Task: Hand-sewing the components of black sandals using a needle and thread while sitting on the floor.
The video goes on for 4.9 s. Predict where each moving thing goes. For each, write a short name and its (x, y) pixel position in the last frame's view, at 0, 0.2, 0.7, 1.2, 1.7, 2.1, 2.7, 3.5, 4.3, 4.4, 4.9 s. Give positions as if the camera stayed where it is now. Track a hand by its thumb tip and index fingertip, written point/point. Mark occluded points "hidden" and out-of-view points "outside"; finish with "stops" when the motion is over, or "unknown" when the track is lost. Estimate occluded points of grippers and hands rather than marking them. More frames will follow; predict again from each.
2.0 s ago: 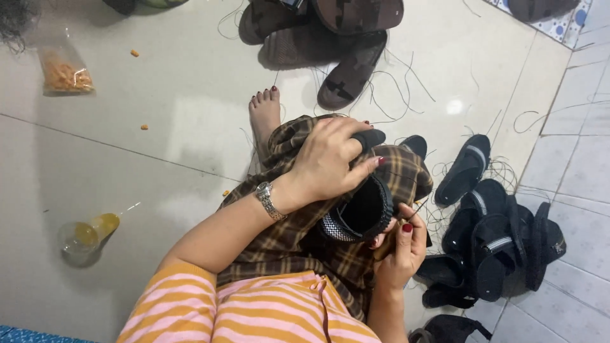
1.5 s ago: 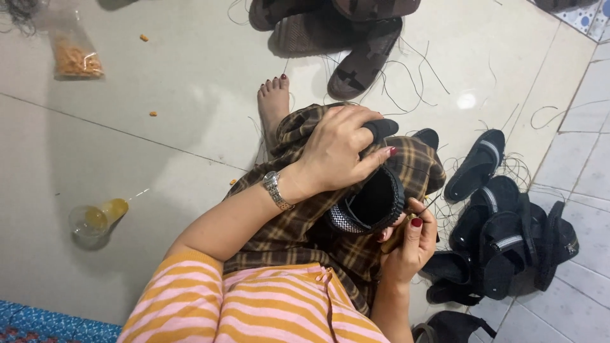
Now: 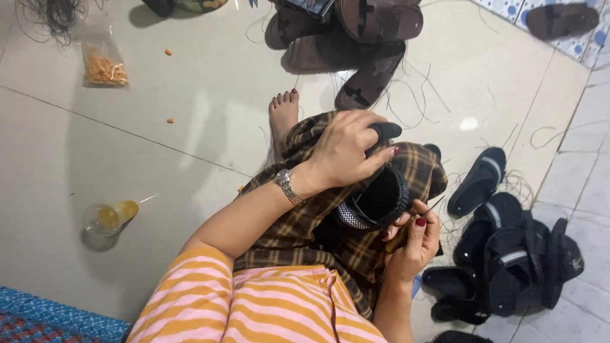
black sandal with checkered strap: (374, 199) (374, 198) (378, 193) (382, 204) (377, 212) (376, 213) (371, 208) (384, 192) (395, 188) (397, 188) (393, 192)
wooden-handled sewing awl: (412, 223) (411, 223) (406, 223) (402, 243) (408, 255) (409, 252) (396, 241) (385, 234) (401, 262) (415, 263) (469, 286)
black sewing thread: hidden hidden hidden hidden hidden (371, 217) (371, 217) (375, 210) (379, 234) (384, 234) (383, 231)
left hand: (395, 149)/(379, 141) (396, 149)/(375, 142) (391, 147)/(387, 130) (393, 203)/(389, 187) (394, 209)/(394, 181) (395, 209)/(389, 180) (390, 204)/(387, 174) (360, 207)/(358, 204) (365, 222)/(390, 190) (369, 221)/(389, 193) (346, 200)/(361, 186)
right hand: (424, 218)/(421, 201) (424, 217)/(420, 200) (411, 223)/(410, 204) (397, 253)/(395, 224) (404, 263)/(401, 225) (403, 266)/(395, 232) (388, 249)/(387, 225) (379, 237)/(387, 226) (376, 254)/(381, 245) (402, 275)/(400, 269) (479, 264)/(474, 251)

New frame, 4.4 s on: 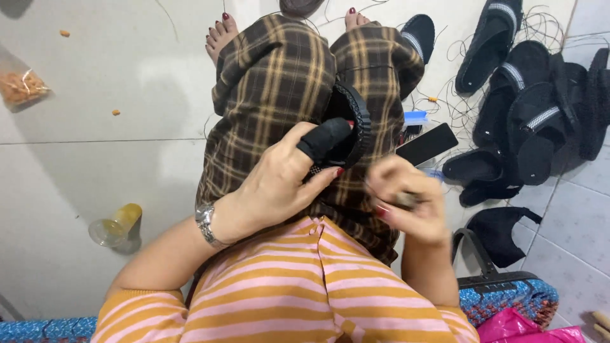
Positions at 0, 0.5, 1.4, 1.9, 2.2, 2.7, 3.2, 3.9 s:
black sandal with checkered strap: (347, 122) (339, 132) (339, 132) (339, 132) (339, 132) (339, 132) (337, 156) (331, 159)
wooden-handled sewing awl: (404, 199) (480, 201) (397, 176) (397, 174) (398, 172) (395, 179) (382, 177) (381, 191)
black sewing thread: (358, 177) (357, 174) (354, 169) (331, 191) hidden hidden hidden (332, 172)
left hand: (332, 173)/(340, 132) (299, 158)/(306, 135) (328, 153)/(341, 168) (317, 179)/(334, 196) unknown
right hand: (391, 219)/(388, 211) (488, 170)/(477, 157) (367, 174)/(372, 176) (333, 249)/(324, 237) (394, 191)/(377, 161) (393, 190)/(369, 157) (387, 202)/(372, 169) (371, 195)/(372, 173)

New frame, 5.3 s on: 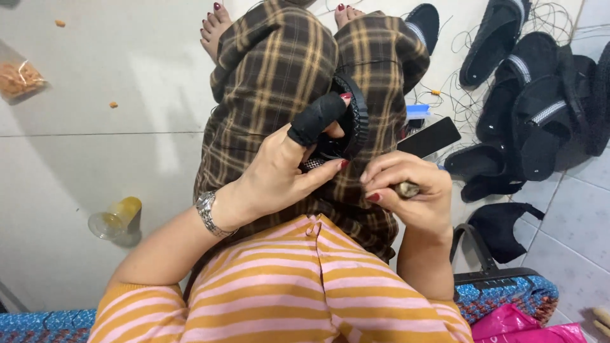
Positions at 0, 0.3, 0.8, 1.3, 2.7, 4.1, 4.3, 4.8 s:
black sandal with checkered strap: (345, 122) (343, 115) (340, 118) (340, 118) (340, 118) (332, 139) (342, 116) (342, 116)
wooden-handled sewing awl: (404, 190) (426, 180) (344, 202) (565, 202) (403, 163) (374, 158) (376, 166) (369, 153)
black sewing thread: (356, 173) (373, 170) (321, 183) (310, 133) hidden (327, 147) (331, 146) (340, 144)
left hand: (335, 164)/(337, 106) (345, 158)/(340, 106) (304, 182)/(328, 126) (237, 118)/(228, 115) unknown
right hand: (368, 196)/(372, 190) (399, 187)/(401, 182) (335, 175)/(332, 163) (525, 150)/(543, 141) (397, 176)/(372, 144) (376, 179)/(362, 149) (374, 176)/(373, 145) (373, 167)/(370, 144)

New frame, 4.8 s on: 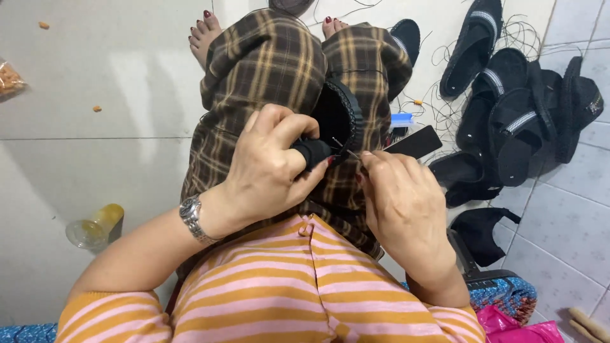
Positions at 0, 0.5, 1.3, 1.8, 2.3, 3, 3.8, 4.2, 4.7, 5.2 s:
black sandal with checkered strap: (336, 122) (336, 122) (343, 125) (324, 126) (324, 126) (324, 126) (324, 126) (324, 154) (324, 156) (329, 151)
wooden-handled sewing awl: (362, 162) (358, 163) (421, 187) (499, 198) (571, 208) (388, 161) (394, 170) (399, 181) (381, 174) (379, 169)
black sewing thread: (334, 152) (334, 153) (365, 186) (308, 184) (296, 138) (348, 139) (296, 144) (325, 157) hidden hidden
left hand: (324, 159)/(312, 155) (314, 168)/(323, 159) (346, 159)/(347, 119) (293, 193)/(307, 158) (205, 107)/(204, 111) (330, 93)/(349, 114) (290, 111)/(251, 96) (343, 134)/(327, 116) (349, 134)/(332, 111) (341, 124)/(334, 100)
right hand: (366, 176)/(364, 153) (368, 173)/(364, 156) (395, 187)/(394, 189) (329, 175)/(326, 167) (596, 175)/(599, 176) (359, 147)/(365, 157) (385, 179)/(362, 150) (396, 192)/(371, 153) (392, 194)/(372, 162) (378, 179)/(372, 146)

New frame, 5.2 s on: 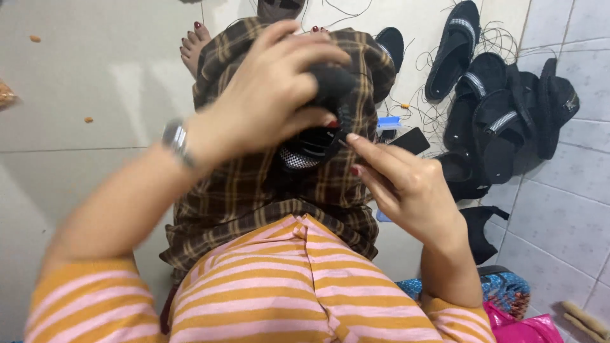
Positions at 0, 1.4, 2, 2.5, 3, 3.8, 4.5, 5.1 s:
black sandal with checkered strap: (315, 137) (322, 106) (315, 107) (315, 107) (315, 107) (320, 101) (315, 117) (315, 117)
wooden-handled sewing awl: (364, 160) (387, 180) (462, 184) (378, 168) (377, 142) hidden hidden (377, 164)
black sewing thread: hidden (341, 171) (297, 135) (300, 138) (331, 122) (313, 163) (298, 198) (310, 145)
left hand: (327, 117)/(320, 94) (315, 151)/(326, 99) (200, 85)/(182, 90) (272, 146)/(266, 139) (311, 64)/(335, 85) (316, 144)/(303, 130) (293, 176)/(303, 127) (264, 120)/(231, 109)
right hand: (363, 170)/(357, 138) (364, 187)/(366, 183) (471, 150)/(483, 165) (362, 164)/(366, 130) (346, 137)/(351, 141) (325, 108)/(335, 67) (323, 244)/(313, 233) (369, 170)/(349, 146)

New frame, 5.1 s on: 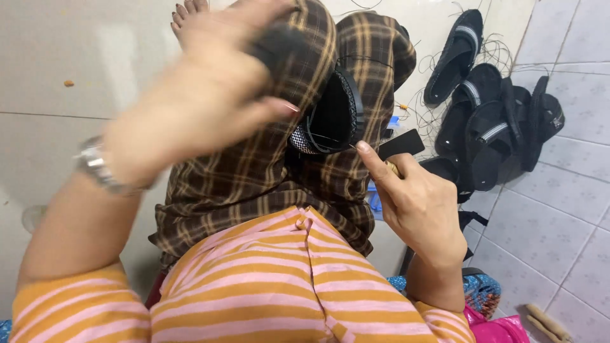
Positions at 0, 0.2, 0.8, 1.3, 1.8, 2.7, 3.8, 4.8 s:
black sandal with checkered strap: (330, 112) (334, 128) (340, 133) (336, 133) (346, 107) (337, 107) (352, 96) (352, 96)
wooden-handled sewing awl: (389, 167) (392, 172) (380, 169) (375, 165) (376, 163) (403, 208) (417, 200) (375, 167)
black sewing thread: (322, 139) hidden hidden hidden (336, 137) (353, 176) (313, 144) (340, 143)
left hand: (278, 106)/(245, 90) (344, 120)/(331, 101) (365, 120)/(346, 98) (361, 118)/(344, 99) (324, 143)/(308, 141) (326, 151)/(334, 115) (257, 109)/(265, 80) (334, 122)/(323, 127)
right hand: (379, 171)/(363, 144) (384, 177)/(366, 146) (384, 184)/(372, 154) (374, 181)/(368, 155) (367, 170)/(373, 151) (386, 202)/(381, 172) (406, 180)/(418, 173) (348, 149)/(349, 156)

